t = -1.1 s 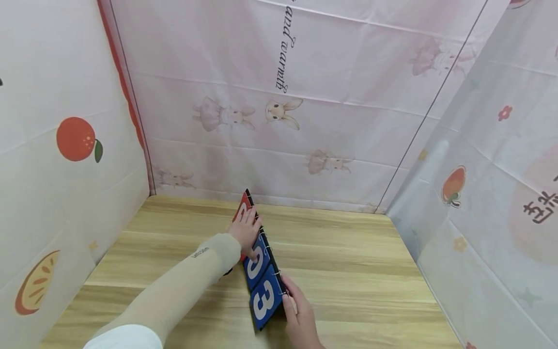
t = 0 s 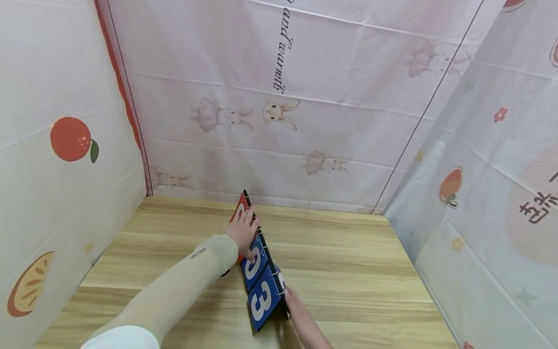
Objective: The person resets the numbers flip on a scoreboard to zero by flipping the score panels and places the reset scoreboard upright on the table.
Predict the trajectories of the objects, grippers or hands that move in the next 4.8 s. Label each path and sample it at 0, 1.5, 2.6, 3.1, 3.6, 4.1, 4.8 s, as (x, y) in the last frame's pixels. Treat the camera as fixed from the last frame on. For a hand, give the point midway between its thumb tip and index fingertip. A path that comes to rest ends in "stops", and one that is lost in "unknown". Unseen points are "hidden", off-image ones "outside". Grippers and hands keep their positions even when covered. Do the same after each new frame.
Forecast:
blue number card (2 / 3): (281, 281) (298, 258) (247, 299) (257, 291) (262, 299) stops
right hand: (282, 287) (304, 267) (250, 312) (250, 320) (286, 281) (277, 288) (299, 277)

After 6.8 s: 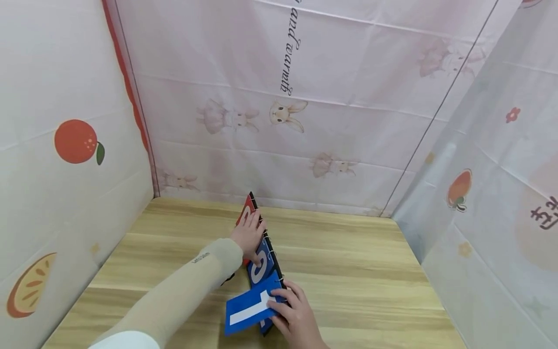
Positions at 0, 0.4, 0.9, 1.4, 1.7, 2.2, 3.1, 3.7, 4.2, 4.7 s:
blue number card (1 / 2): (253, 306) (269, 308) (269, 308) (269, 308) (269, 308) (269, 308) (269, 308) (269, 308) hidden hidden
blue number card (0 / 1): hidden hidden hidden (289, 284) (291, 286) (301, 286) (308, 271) (261, 292) (249, 310) (268, 306)
right hand: (263, 309) (287, 286) (285, 294) (290, 293) (291, 293) (303, 286) (320, 276) (281, 287) (260, 311) (286, 289)

